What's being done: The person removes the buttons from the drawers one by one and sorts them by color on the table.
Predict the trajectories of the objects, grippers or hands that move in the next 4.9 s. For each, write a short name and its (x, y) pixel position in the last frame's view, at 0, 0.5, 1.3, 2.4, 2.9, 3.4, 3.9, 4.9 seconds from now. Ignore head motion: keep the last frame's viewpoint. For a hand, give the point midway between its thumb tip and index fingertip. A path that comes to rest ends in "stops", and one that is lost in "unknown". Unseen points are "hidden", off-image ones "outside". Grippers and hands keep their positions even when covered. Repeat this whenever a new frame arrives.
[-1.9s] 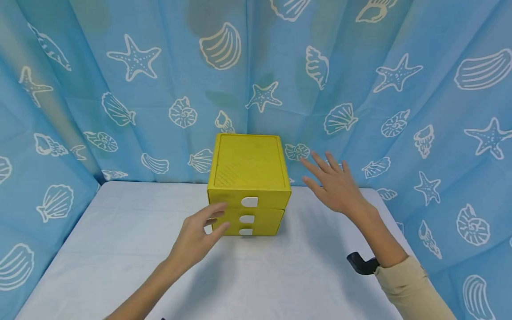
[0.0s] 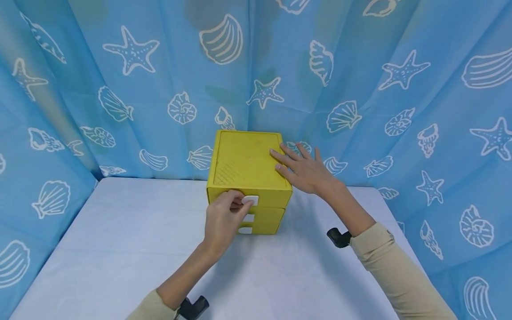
yellow plastic drawer with white handle: (249, 198) (250, 198) (250, 211) (250, 224) stops
left hand: (254, 200) (254, 202) (254, 227) (252, 258) (242, 260) (234, 235) (235, 212) (240, 222)

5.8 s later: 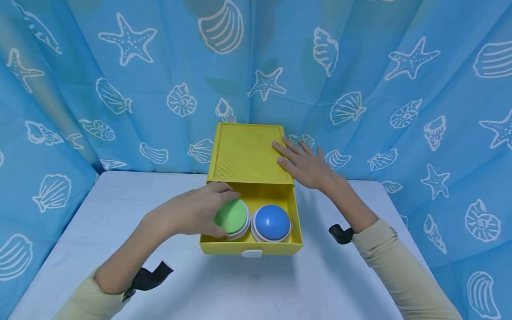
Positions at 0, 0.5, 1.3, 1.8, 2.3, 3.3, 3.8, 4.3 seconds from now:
green dome button: (232, 218) (223, 202) (173, 187) (167, 187) (172, 187) (178, 189) (179, 190) hidden
left hand: (240, 215) (232, 198) (185, 183) (180, 183) (183, 182) (187, 184) (189, 185) unknown

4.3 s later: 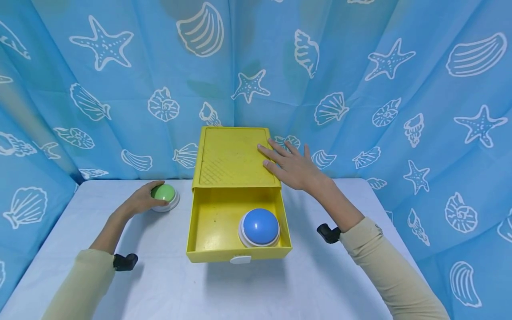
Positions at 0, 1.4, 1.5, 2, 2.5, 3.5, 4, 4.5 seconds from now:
blue dome button: (260, 228) (260, 228) (260, 228) (260, 228) (260, 227) (254, 211) (214, 200) (165, 206)

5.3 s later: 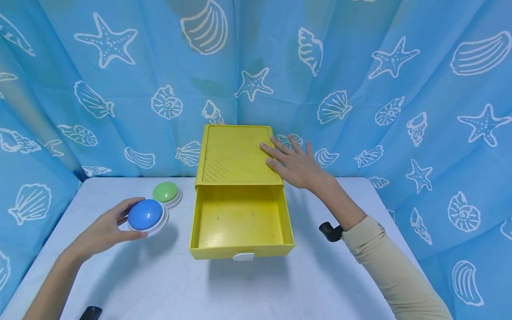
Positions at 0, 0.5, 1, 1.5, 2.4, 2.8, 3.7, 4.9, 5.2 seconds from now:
blue dome button: (147, 218) (151, 224) (155, 226) stops
left hand: (157, 213) (161, 220) (165, 221) (165, 222) (158, 212) (151, 213) (175, 236) (235, 268) (241, 265)

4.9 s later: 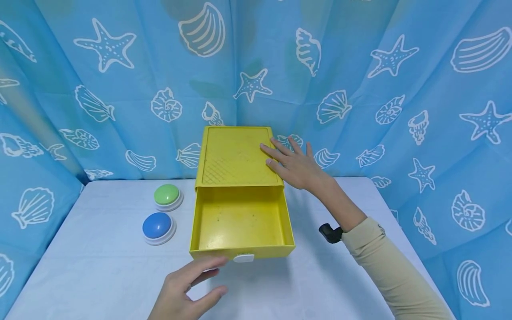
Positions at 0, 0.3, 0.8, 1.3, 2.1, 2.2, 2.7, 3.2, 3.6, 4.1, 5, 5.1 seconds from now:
yellow plastic drawer with white handle: (242, 224) (242, 224) (242, 224) (243, 221) (241, 210) (242, 208) (240, 204) (240, 199) stops
left hand: (234, 269) (240, 266) (240, 262) (245, 254) (242, 228) (243, 226) (243, 215) (243, 202) (243, 199) (243, 199) (243, 216) (243, 217)

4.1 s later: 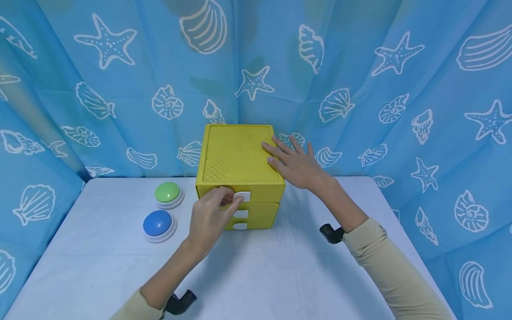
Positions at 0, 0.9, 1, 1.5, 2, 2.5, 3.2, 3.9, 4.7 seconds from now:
yellow plastic drawer with white handle: (241, 212) (241, 212) (241, 212) (241, 212) (241, 211) (241, 214) (240, 220) (240, 227) (240, 234)
left hand: (244, 198) (244, 215) (244, 215) (246, 213) (245, 213) (246, 218) (244, 231) (243, 248) (245, 263)

